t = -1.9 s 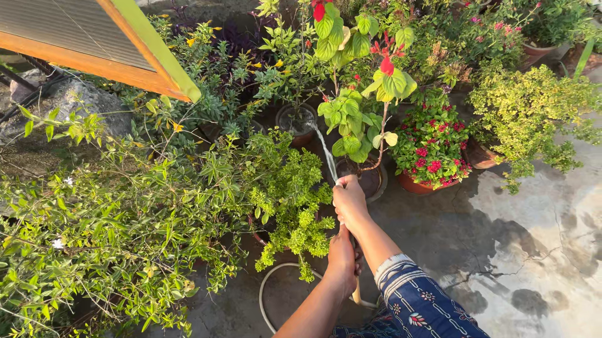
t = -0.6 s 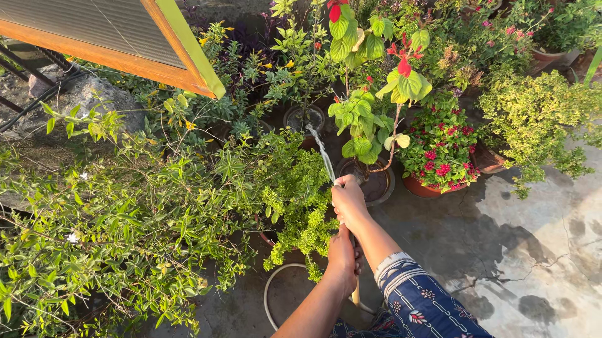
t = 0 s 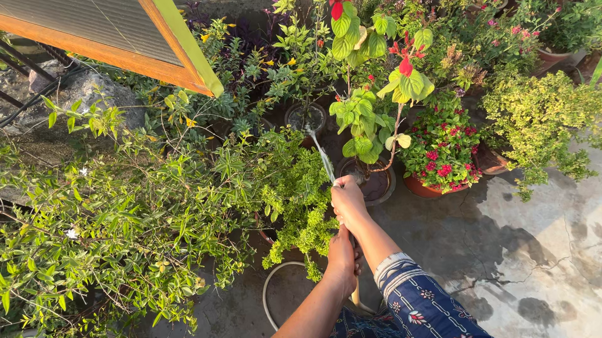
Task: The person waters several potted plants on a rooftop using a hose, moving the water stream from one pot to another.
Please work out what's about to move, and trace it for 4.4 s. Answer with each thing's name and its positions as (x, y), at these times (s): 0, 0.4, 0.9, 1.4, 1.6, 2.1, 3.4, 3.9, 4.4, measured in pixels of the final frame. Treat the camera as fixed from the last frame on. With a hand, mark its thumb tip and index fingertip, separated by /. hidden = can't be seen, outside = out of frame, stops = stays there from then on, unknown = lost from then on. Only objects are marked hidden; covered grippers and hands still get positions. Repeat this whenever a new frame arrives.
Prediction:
beige garden hose: (355, 248) (355, 248) (356, 248) (356, 247) (356, 247) (356, 248) (358, 242) (394, 235) (417, 235)
left hand: (342, 223)/(351, 243) (343, 224)/(352, 244) (344, 222)/(354, 243) (344, 222)/(355, 242) (343, 222)/(355, 242) (344, 222)/(355, 242) (346, 219)/(355, 239) (375, 217)/(392, 232) (395, 218)/(418, 230)
right hand: (335, 190)/(335, 184) (338, 190)/(337, 184) (339, 189)/(339, 184) (339, 189)/(339, 184) (339, 188)/(339, 184) (340, 189)/(339, 183) (338, 185)/(340, 181) (355, 184)/(356, 183) (373, 186)/(374, 181)

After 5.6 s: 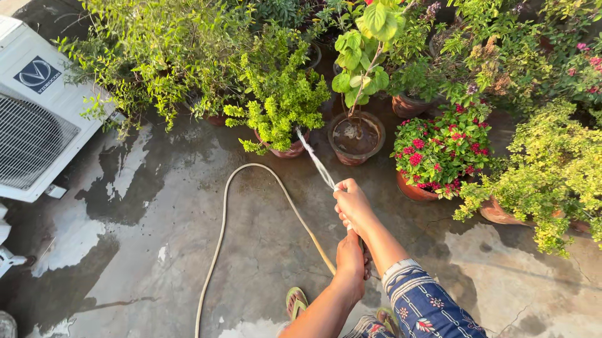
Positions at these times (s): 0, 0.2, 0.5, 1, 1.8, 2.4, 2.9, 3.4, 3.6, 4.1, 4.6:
beige garden hose: (361, 245) (372, 251) (376, 252) (378, 246) (370, 247) stops
left hand: (349, 226)/(365, 245) (359, 230)/(374, 249) (364, 231)/(377, 253) (365, 226)/(380, 247) (358, 226)/(373, 248) stops
right hand: (335, 193)/(337, 190) (343, 197)/(344, 195) (346, 198)/(348, 195) (348, 192)/(349, 189) (344, 197)/(344, 191) stops

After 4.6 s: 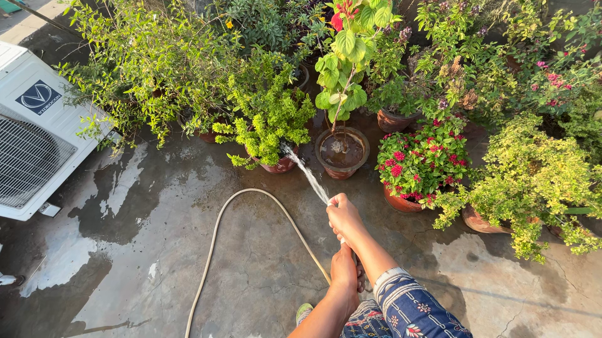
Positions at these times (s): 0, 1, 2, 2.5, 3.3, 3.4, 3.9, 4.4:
beige garden hose: (355, 257) (354, 257) (352, 254) (350, 250) (337, 247) (339, 247) (393, 246) (417, 220)
left hand: (342, 237)/(357, 260) (342, 237)/(356, 260) (340, 234)/(355, 256) (339, 230)/(352, 252) (327, 225)/(338, 248) (330, 225)/(342, 247) (385, 226)/(396, 246) (411, 197)/(420, 221)
right hand: (330, 208)/(330, 205) (330, 209)/(330, 205) (329, 207)/(329, 203) (328, 204)/(328, 200) (318, 203)/(318, 199) (320, 201)/(321, 198) (378, 202)/(377, 200) (415, 166)/(415, 168)

